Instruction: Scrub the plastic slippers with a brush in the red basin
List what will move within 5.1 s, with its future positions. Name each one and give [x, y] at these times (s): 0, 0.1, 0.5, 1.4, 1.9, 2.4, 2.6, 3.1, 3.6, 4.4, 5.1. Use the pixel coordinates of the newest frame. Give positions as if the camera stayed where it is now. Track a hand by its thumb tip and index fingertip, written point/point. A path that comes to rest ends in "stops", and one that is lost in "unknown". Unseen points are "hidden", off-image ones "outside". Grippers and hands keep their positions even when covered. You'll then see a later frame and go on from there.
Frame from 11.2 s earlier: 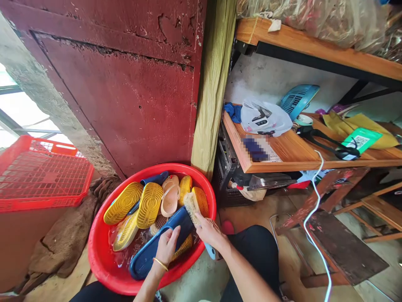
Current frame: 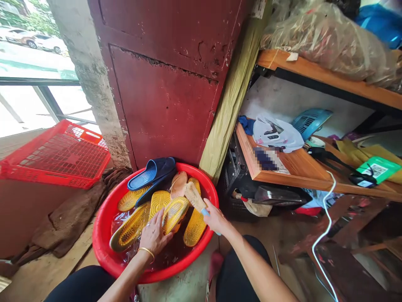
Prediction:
scrub brush with light blue handle: [197, 200] [191, 200] [191, 202] [172, 208] [181, 200] stops
yellow plastic slipper: [173, 216] [173, 220] [177, 222] [177, 224] [174, 234] stops
left hand: [169, 231]/[164, 211] [168, 237]/[166, 214] [172, 237]/[170, 214] [179, 236]/[170, 216] [174, 228]/[172, 228] [173, 229]/[173, 229] [173, 229]/[172, 230] [174, 229]/[173, 228] [172, 227]/[172, 230] stops
right hand: [205, 217]/[201, 200] [203, 215]/[195, 203] [198, 221]/[192, 207] [187, 219]/[185, 205] [192, 214]/[190, 206] [191, 214]/[190, 205] [191, 214]/[190, 205] [190, 216]/[189, 205] stops

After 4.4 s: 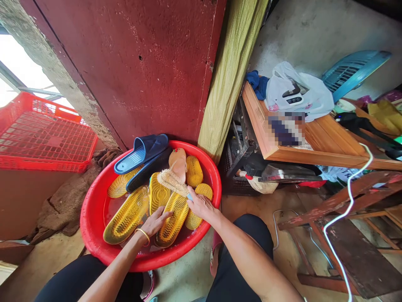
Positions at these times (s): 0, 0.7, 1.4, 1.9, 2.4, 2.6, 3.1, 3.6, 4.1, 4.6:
scrub brush with light blue handle: [175, 184] [175, 184] [182, 180] stops

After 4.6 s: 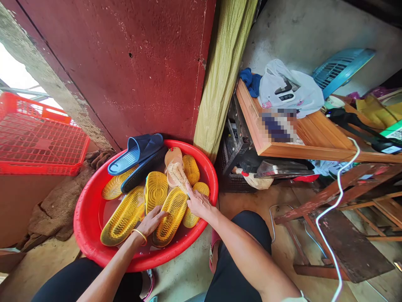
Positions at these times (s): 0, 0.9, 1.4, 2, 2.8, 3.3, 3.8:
scrub brush with light blue handle: [180, 179] [181, 180] [181, 179] [173, 179] [174, 192] [157, 211] [158, 220]
yellow plastic slipper: [170, 217] [170, 218] [157, 212] [154, 208] [162, 210] [154, 206] [154, 204]
left hand: [168, 212]/[169, 213] [163, 227]/[157, 227] [144, 212]/[144, 207] [131, 209]/[134, 200] [147, 208]/[149, 203] [130, 210]/[133, 206] [135, 211]/[136, 208]
right hand: [190, 203]/[187, 185] [191, 202]/[188, 184] [190, 202]/[187, 185] [185, 204]/[181, 188] [187, 211]/[180, 197] [177, 233]/[166, 219] [174, 246]/[164, 229]

